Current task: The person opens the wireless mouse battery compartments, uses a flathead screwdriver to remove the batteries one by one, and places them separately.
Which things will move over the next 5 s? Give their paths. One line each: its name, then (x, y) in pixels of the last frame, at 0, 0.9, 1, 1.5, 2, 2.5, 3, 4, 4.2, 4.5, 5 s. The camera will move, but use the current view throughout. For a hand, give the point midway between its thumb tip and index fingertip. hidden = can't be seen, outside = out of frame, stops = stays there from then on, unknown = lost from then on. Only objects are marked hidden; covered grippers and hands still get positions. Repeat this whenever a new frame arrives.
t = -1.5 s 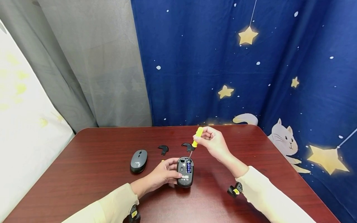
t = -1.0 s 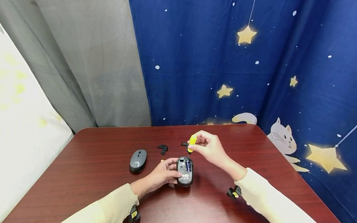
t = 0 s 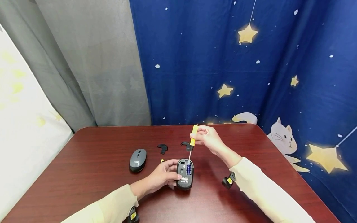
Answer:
right hand: (188, 135) (190, 139) (191, 139) (192, 134) (191, 136) (190, 137) (191, 137) (192, 139) (192, 139) (192, 139) (191, 142)

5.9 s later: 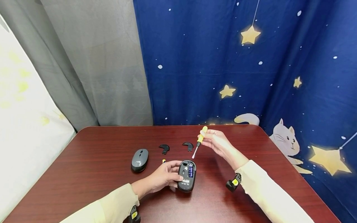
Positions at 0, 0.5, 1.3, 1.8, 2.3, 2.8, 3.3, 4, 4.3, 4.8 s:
yellow-handled flathead screwdriver: (200, 140) (205, 138) (224, 137) (232, 142) (233, 146) stops
right hand: (198, 133) (202, 128) (224, 129) (230, 135) (232, 141) (231, 142) (231, 143) (232, 142) (232, 136) (211, 140)

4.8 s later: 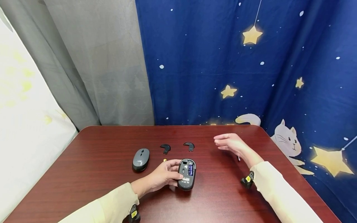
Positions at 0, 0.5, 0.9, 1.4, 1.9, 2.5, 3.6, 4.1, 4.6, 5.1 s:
black wireless mouse: (187, 174) (187, 174) (187, 175) (187, 177) (186, 178) (187, 178) (188, 177) (190, 175) (194, 181) (198, 186)
blue AA battery: (191, 169) (191, 169) (191, 169) (191, 172) (191, 173) (192, 173) (206, 142) (213, 143) (215, 143) (215, 145)
right hand: (213, 140) (195, 152) (191, 161) (188, 167) (188, 169) (190, 169) (204, 138) (211, 139) stops

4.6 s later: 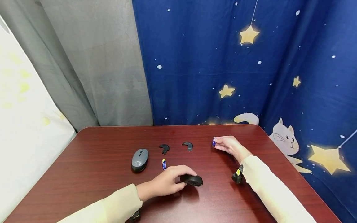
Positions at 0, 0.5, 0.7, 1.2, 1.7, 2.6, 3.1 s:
left hand: (188, 180) (192, 186) (191, 186) (189, 190) (187, 189) stops

